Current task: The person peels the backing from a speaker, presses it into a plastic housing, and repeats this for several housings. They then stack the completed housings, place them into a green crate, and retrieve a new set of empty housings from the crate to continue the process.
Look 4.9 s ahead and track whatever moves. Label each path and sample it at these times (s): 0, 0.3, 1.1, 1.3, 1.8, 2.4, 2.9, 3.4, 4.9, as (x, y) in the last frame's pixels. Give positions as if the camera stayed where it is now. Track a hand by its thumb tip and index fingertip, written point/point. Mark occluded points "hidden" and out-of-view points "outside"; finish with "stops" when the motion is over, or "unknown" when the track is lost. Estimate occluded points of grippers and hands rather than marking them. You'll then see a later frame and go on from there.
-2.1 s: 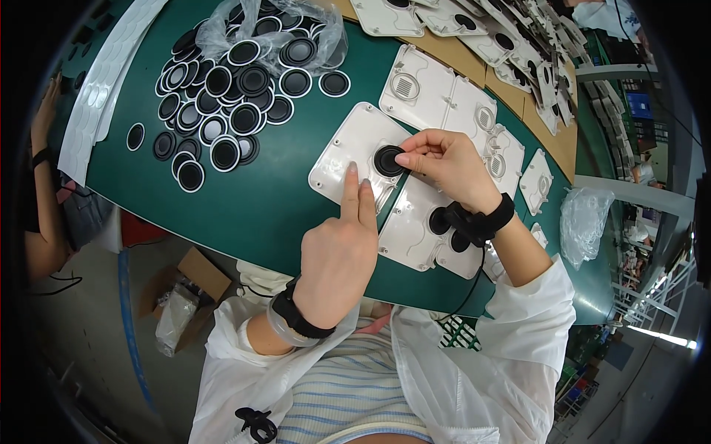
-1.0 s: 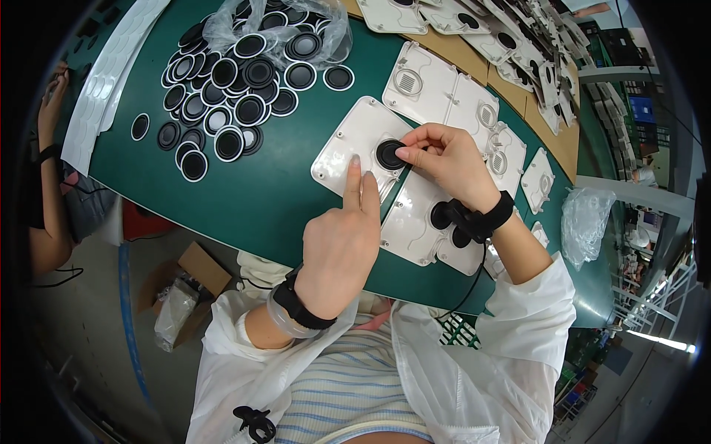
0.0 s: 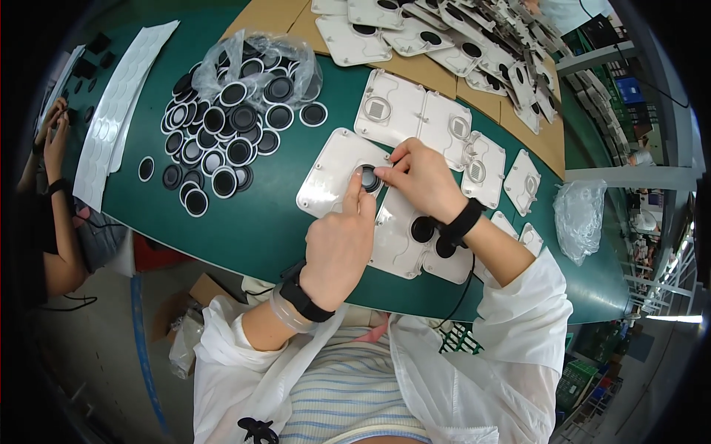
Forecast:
round black speaker: hidden hidden hidden hidden (471, 278) (519, 250) (505, 258) (493, 260) (497, 256)
small stack of black speakers: hidden hidden (346, 210) (392, 233) (456, 280) (464, 275) (471, 271) (464, 275) (467, 282)
left hand: (354, 219)/(355, 204) (352, 210)/(351, 204) (354, 160)/(380, 143) (408, 180)/(424, 159) (487, 249)/(493, 240) (511, 264)/(509, 259) (499, 271)/(495, 266) (488, 274)/(487, 269) (487, 270)/(489, 266)
right hand: (380, 175)/(397, 162) (374, 169)/(393, 161) (389, 223)/(388, 212) (408, 242)/(407, 229) (487, 288)/(483, 279) (522, 267)/(523, 263) (512, 276)/(521, 270) (502, 276)/(506, 268) (500, 275)/(512, 272)

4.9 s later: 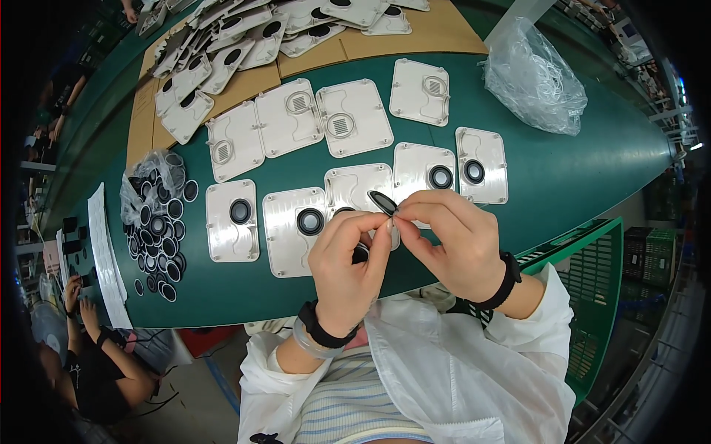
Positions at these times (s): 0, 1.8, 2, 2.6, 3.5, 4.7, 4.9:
round black speaker: (383, 203) (463, 87) (448, 92) (436, 95) stops
small stack of black speakers: (359, 253) hidden hidden hidden hidden hidden (317, 155)
left hand: (385, 225)/(382, 221) (408, 127)/(424, 96) (408, 146)/(420, 117) (414, 144)/(420, 118) (419, 138)/(423, 108) (385, 82)/(394, 70) (311, 114)/(337, 97)
right hand: (407, 222)/(409, 212) (471, 86)/(472, 86) (451, 93)/(453, 95) (441, 96)/(442, 97) (439, 103)/(444, 99) (453, 76)/(463, 79) (374, 119)/(373, 115)

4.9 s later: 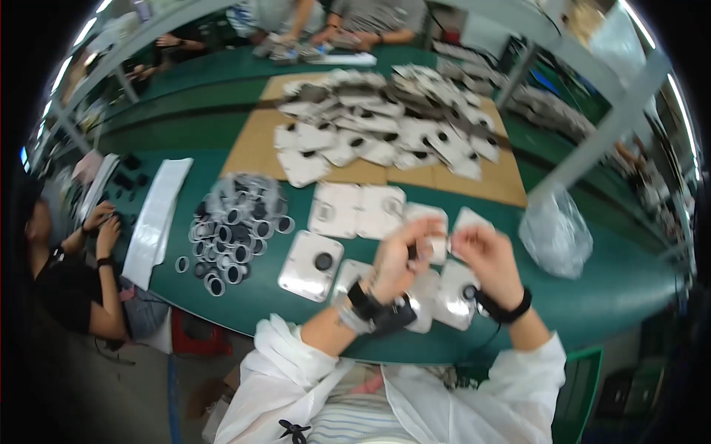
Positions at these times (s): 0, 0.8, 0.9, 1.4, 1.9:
round black speaker: hidden hidden hidden (393, 302) (410, 300)
small stack of black speakers: (412, 252) (374, 321) (369, 330) (384, 339) hidden
left hand: (421, 226)/(438, 222) (363, 300)/(383, 299) (368, 304)/(385, 301) (389, 306)/(395, 314) (399, 312)/(399, 309)
right hand: (456, 245)/(455, 243) (374, 342)/(376, 334) (377, 345)/(383, 339) (409, 318)/(412, 316) (426, 314)/(433, 300)

